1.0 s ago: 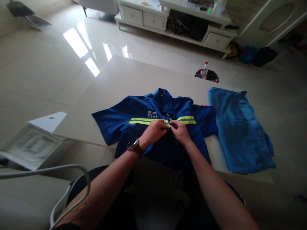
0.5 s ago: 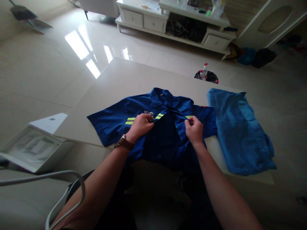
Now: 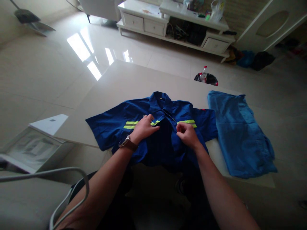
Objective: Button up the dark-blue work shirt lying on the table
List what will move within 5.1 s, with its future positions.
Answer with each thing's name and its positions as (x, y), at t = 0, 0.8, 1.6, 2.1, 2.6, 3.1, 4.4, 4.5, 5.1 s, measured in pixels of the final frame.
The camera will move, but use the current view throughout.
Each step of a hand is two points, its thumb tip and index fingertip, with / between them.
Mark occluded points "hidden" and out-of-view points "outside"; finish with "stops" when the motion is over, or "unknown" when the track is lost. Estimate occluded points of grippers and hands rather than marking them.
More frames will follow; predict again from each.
dark-blue work shirt with yellow stripes: (164, 138) (168, 140) (168, 142) (168, 143) (170, 144) (168, 141) (164, 140) (162, 138) (156, 115)
left hand: (158, 127)/(155, 121) (172, 124)/(172, 126) (171, 126)/(172, 127) (169, 123)/(171, 123) (171, 125)/(173, 126) (164, 116)/(165, 118) (160, 136)/(157, 121) (160, 133)/(157, 118) (157, 98)/(155, 89)
right hand: (178, 133)/(178, 133) (177, 122)/(176, 120) (176, 124)/(173, 123) (175, 124)/(174, 126) (178, 123)/(177, 124) (194, 116)/(194, 117) (177, 147)/(175, 132) (175, 146)/(174, 130) (169, 105)/(171, 97)

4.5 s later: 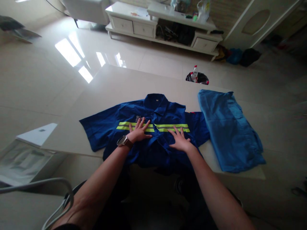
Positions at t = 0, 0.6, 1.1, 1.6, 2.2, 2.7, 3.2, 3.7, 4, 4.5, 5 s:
dark-blue work shirt with yellow stripes: (155, 140) (148, 117) (149, 117) (150, 119) (150, 119) (149, 118) (148, 119) stops
left hand: (152, 135)/(149, 121) (147, 101)/(145, 92) (142, 144)/(139, 129) (142, 162)/(137, 169) (141, 157)/(138, 164) (146, 158)/(143, 160) (148, 161)/(144, 167) (146, 161)/(144, 164) (146, 160)/(146, 163) (148, 161)/(148, 165) (147, 162)/(147, 168)
right hand: (169, 147)/(167, 131) (160, 107)/(161, 99) (173, 171)/(170, 145) (153, 167)/(151, 161) (161, 155)/(160, 151) (154, 155)/(159, 152) (150, 154)/(153, 154) (147, 157)/(146, 158) (147, 157)/(148, 155) (150, 157)/(147, 160) (149, 158)/(146, 162)

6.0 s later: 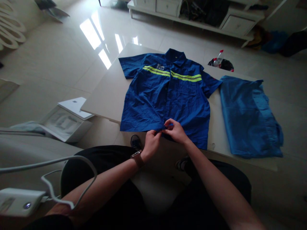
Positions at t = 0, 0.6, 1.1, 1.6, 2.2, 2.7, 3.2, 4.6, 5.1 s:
left hand: (162, 131)/(163, 134) (162, 130)/(162, 130) (164, 130)/(164, 128) (165, 129)/(164, 130) (155, 134)/(153, 135) (171, 143)/(168, 151) (159, 122)/(160, 120) (170, 123)/(169, 125) (165, 121)/(164, 121)
right hand: (162, 131)/(164, 126) (163, 128)/(165, 128) (163, 126)/(166, 123) (169, 124)/(170, 128) (168, 129)/(167, 129) (167, 131)/(164, 126) (166, 126)/(169, 126) (169, 119)/(171, 120) (176, 121)/(174, 121)

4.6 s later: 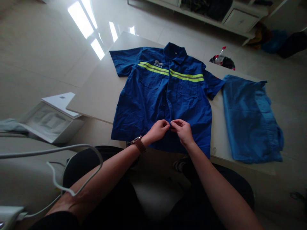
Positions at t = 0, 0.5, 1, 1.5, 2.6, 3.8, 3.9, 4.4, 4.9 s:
dark-blue work shirt with yellow stripes: (167, 98) (167, 98) (168, 98) (167, 98) (167, 98) (167, 98) (167, 98) (168, 99) (169, 105)
left hand: (170, 126)/(169, 128) (165, 123)/(164, 123) (159, 122)/(164, 120) (158, 124)/(159, 123) (164, 123)/(167, 124) (167, 124)/(165, 122) (166, 126)/(165, 122) (165, 127)/(169, 125) (165, 131)/(168, 129)
right hand: (170, 122)/(172, 123) (177, 124)/(175, 124) (171, 125)/(171, 127) (173, 125)/(171, 125) (171, 123)/(168, 124) (169, 122)/(170, 124) (168, 123)/(170, 125) (175, 125)/(174, 118) (178, 123)/(173, 120)

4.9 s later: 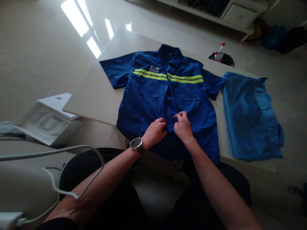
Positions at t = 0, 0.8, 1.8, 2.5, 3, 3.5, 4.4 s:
dark-blue work shirt with yellow stripes: (169, 104) (169, 108) (170, 107) (169, 107) (169, 108) (168, 109) (168, 116)
left hand: (165, 130)/(168, 128) (169, 127)/(168, 124) (168, 122)/(172, 119) (169, 122)/(173, 117) (171, 120)/(166, 117) (169, 124)/(170, 116) (166, 133)/(168, 133)

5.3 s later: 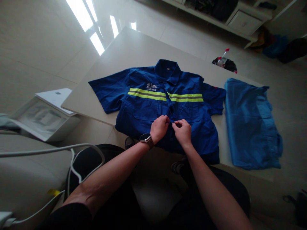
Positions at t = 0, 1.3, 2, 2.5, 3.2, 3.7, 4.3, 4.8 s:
left hand: (167, 124)/(169, 123) (165, 123)/(171, 123) (169, 122)/(166, 114) (166, 125)/(171, 116) (164, 129)/(166, 117) (167, 115)/(165, 115) (167, 112)/(169, 113) (168, 112)/(171, 113)
right hand: (173, 123)/(173, 124) (173, 124)/(171, 124) (172, 122)/(172, 124) (174, 121)/(174, 122) (173, 111)/(172, 108) (177, 118)/(176, 120) (172, 114)/(172, 115) (171, 112)/(171, 114)

